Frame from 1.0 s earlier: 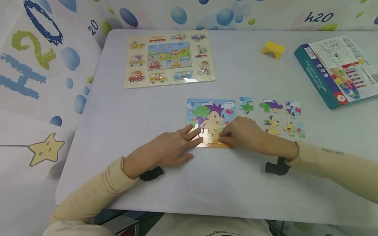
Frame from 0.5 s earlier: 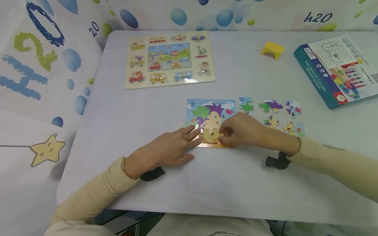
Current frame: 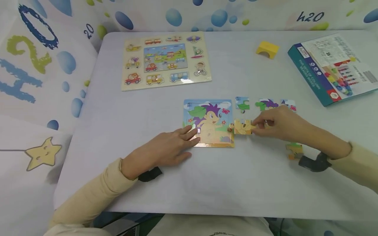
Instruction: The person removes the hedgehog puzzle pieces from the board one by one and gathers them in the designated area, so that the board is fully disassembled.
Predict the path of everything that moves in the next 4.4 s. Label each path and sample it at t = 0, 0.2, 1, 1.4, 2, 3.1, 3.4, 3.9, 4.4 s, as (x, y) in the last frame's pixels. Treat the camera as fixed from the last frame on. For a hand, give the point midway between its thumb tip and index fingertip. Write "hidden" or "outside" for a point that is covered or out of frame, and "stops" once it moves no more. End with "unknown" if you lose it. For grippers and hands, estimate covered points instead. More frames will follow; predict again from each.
yellow hedgehog feet puzzle piece: (243, 127) (262, 137) (273, 149) (270, 149) (270, 149) (270, 149) (270, 149) hidden hidden
orange corner puzzle piece with red patch: (193, 136) (193, 136) (193, 136) (193, 136) (192, 135) (210, 125) (240, 133) (245, 146) (245, 146)
left hand: (191, 147) (190, 147) (190, 146) (190, 147) (188, 147) (184, 132) stops
right hand: (248, 132) (269, 143) (278, 153) (257, 142) (196, 134) (211, 125) (241, 132) (246, 146) (246, 146)

